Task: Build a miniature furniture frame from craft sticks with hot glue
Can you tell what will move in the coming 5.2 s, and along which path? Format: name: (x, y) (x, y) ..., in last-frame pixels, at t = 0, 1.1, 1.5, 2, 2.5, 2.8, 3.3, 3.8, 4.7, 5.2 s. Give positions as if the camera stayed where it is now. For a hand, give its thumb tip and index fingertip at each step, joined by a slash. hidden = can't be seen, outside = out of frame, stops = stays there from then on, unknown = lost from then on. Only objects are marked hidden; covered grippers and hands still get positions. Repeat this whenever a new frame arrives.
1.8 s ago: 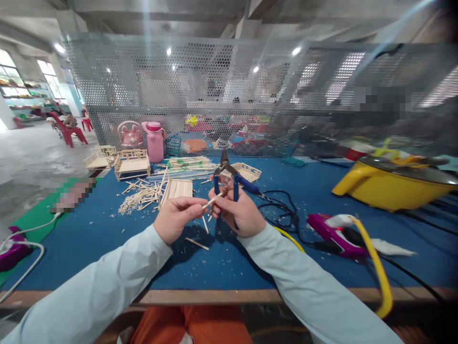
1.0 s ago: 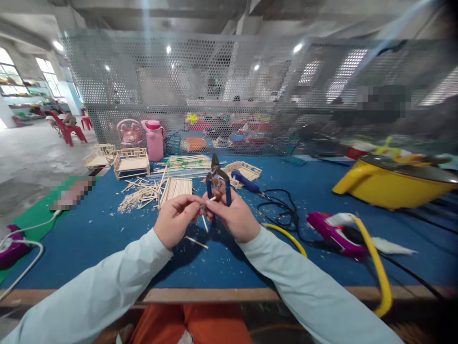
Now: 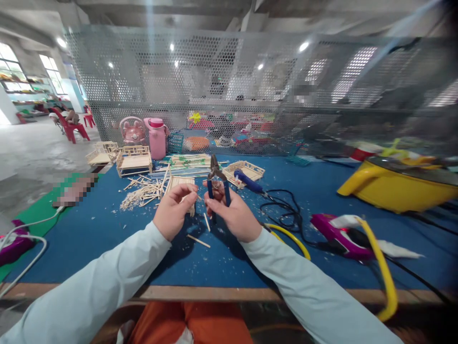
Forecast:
blue-handled cutting pliers: (216, 176) (224, 176) (222, 177) (232, 172) (210, 191) (206, 195) (204, 197) (206, 198) (202, 202) (221, 179)
short wooden stick: (196, 194) (206, 199) (207, 204) (213, 205) (191, 187) (187, 182) (194, 187) (197, 191) (194, 194) (190, 196)
left hand: (201, 191)/(195, 193) (208, 202)/(213, 196) (212, 208)/(215, 202) (225, 226)/(215, 216) (195, 187)/(192, 192) (191, 184)/(189, 189) (196, 191)/(192, 195) (197, 196)/(200, 201) (198, 197)/(189, 216) (190, 180)/(193, 209)
right hand: (205, 200)/(203, 185) (212, 192)/(210, 180) (209, 194)/(208, 183) (215, 189)/(215, 177) (221, 209)/(203, 187) (221, 213)/(202, 191) (221, 215)/(201, 193) (215, 213)/(206, 201) (212, 215)/(202, 198) (226, 195)/(224, 174)

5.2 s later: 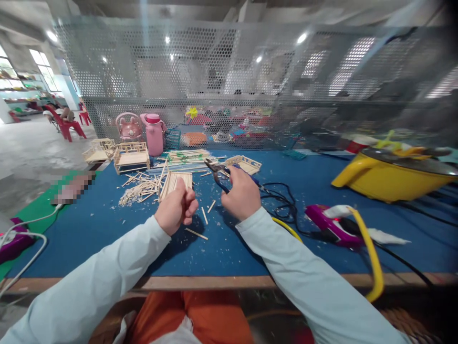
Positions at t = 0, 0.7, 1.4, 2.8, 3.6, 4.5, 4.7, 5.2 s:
blue-handled cutting pliers: (218, 172) (221, 188) (221, 188) hidden (220, 192) (223, 190) (227, 168) (217, 161)
short wooden stick: (188, 190) (193, 194) (195, 197) (202, 203) (197, 193) (199, 191) (201, 193) (209, 201)
short wooden stick: (205, 215) (205, 215) (206, 200) (204, 205) hidden hidden hidden hidden
left hand: (187, 174)/(191, 202) (194, 186)/(197, 189) (204, 193)/(199, 198) (206, 205)/(208, 210) (207, 198)/(204, 202) (210, 195)/(203, 199) (209, 196)/(206, 201) (214, 201)/(211, 212)
right hand: (224, 188)/(222, 168) (206, 200)/(212, 203) (210, 200)/(208, 202) (201, 198)/(201, 195) (231, 205)/(233, 208) (233, 196)/(232, 197) (236, 175)/(238, 178) (220, 183)/(226, 192)

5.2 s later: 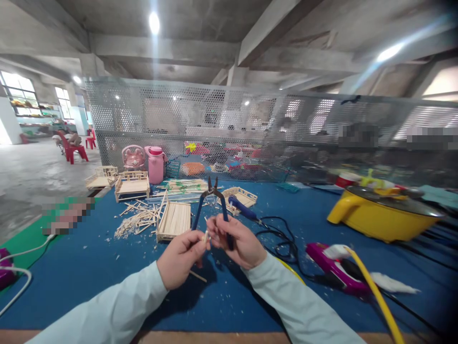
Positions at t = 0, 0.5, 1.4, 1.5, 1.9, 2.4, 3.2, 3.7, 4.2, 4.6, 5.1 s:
blue-handled cutting pliers: (213, 199) (221, 202) (212, 205) (210, 205) (212, 206) (220, 201) (206, 215) (208, 219) (205, 226) stops
short wooden stick: (206, 237) (215, 249) (198, 236) (199, 233) (198, 229) (201, 229) (194, 234) (190, 219) stops
left hand: (211, 238)/(208, 249) (219, 253)/(220, 263) (206, 234)/(205, 242) (206, 233)/(204, 242) (204, 230)/(203, 240) (206, 236)/(203, 239) (206, 238)/(201, 243) (196, 223)/(194, 230) (194, 225)/(193, 234) (192, 224)/(191, 236) (190, 225)/(190, 236)
right hand: (216, 219)/(222, 228) (229, 232)/(210, 200) (198, 224)/(199, 210) (197, 228)/(198, 212) (198, 226)/(198, 210) (203, 219)/(206, 204) (194, 230)/(193, 216) (215, 231)/(202, 213) (207, 238)/(197, 221) (208, 236)/(196, 224) (214, 238)/(196, 226)

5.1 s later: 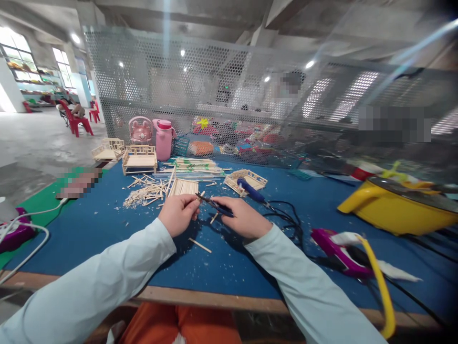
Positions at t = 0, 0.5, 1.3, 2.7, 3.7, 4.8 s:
blue-handled cutting pliers: (213, 204) (209, 203) (205, 200) hidden hidden (228, 203)
short wooden stick: (200, 196) (198, 197) (193, 196) (202, 207) (200, 206) hidden
short wooden stick: hidden hidden hidden (205, 207) (203, 207) (195, 201)
left hand: (200, 202)/(200, 212) (199, 201)/(198, 209) (195, 195)/(190, 212) (208, 201)/(212, 207) (203, 210)/(205, 212) (166, 212)/(169, 205)
right hand: (223, 216)/(205, 203) (219, 217)/(203, 202) (217, 214)/(208, 194) (199, 215)/(201, 200) (200, 210)/(196, 207) (193, 206)/(192, 201)

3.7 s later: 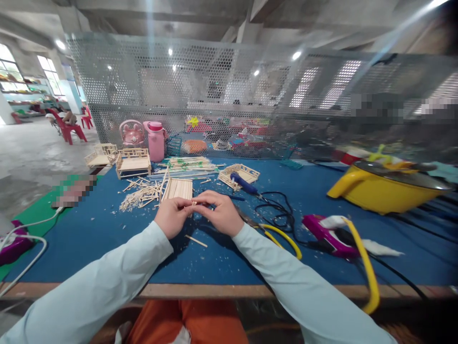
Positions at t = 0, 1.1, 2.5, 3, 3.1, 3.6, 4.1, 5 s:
blue-handled cutting pliers: hidden (220, 197) (213, 197) (215, 167) (212, 166) (208, 169) (212, 174) (211, 199)
left hand: (197, 206)/(199, 208) (162, 212)/(165, 205) (196, 195)/(193, 199) (195, 193)/(191, 202) (195, 195)/(193, 202) (193, 198)/(195, 207) (206, 208)/(207, 217) (213, 228)/(211, 237)
right hand: (193, 207)/(190, 204) (187, 203)/(186, 199) (218, 217)/(226, 217) (227, 178)/(232, 188) (227, 177)/(235, 189) (227, 186)/(229, 202) (223, 212)/(210, 186) (263, 188)/(256, 184)

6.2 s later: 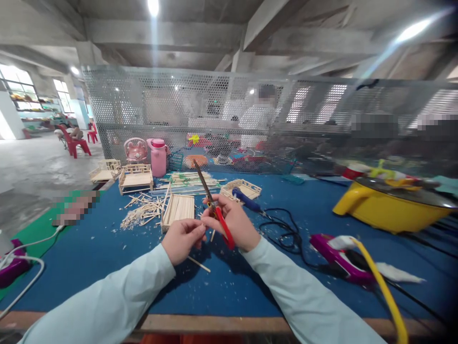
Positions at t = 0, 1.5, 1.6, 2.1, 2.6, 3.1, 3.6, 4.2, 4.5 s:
scissors with red and yellow handles: (213, 207) (210, 216) (211, 215) (224, 204) (222, 206) (212, 211) (199, 222) (199, 226) (201, 228)
short wooden stick: (203, 223) (200, 227) (203, 228) (204, 222) (201, 226) (194, 212) (189, 208) (190, 214) (189, 214)
left hand: (212, 226)/(207, 233) (211, 234)/(208, 237) (211, 231)/(209, 235) (203, 208)/(200, 216) (205, 216)/(202, 222) (193, 210)/(187, 229) (188, 206)/(182, 223) (191, 208)/(188, 222) (195, 206)/(187, 224)
right hand: (201, 222)/(206, 202) (200, 230)/(202, 210) (200, 228)/(203, 207) (208, 216)/(212, 198) (205, 218)/(211, 201) (201, 223)/(201, 210) (196, 235)/(190, 223) (206, 247)/(186, 220) (208, 251)/(185, 221)

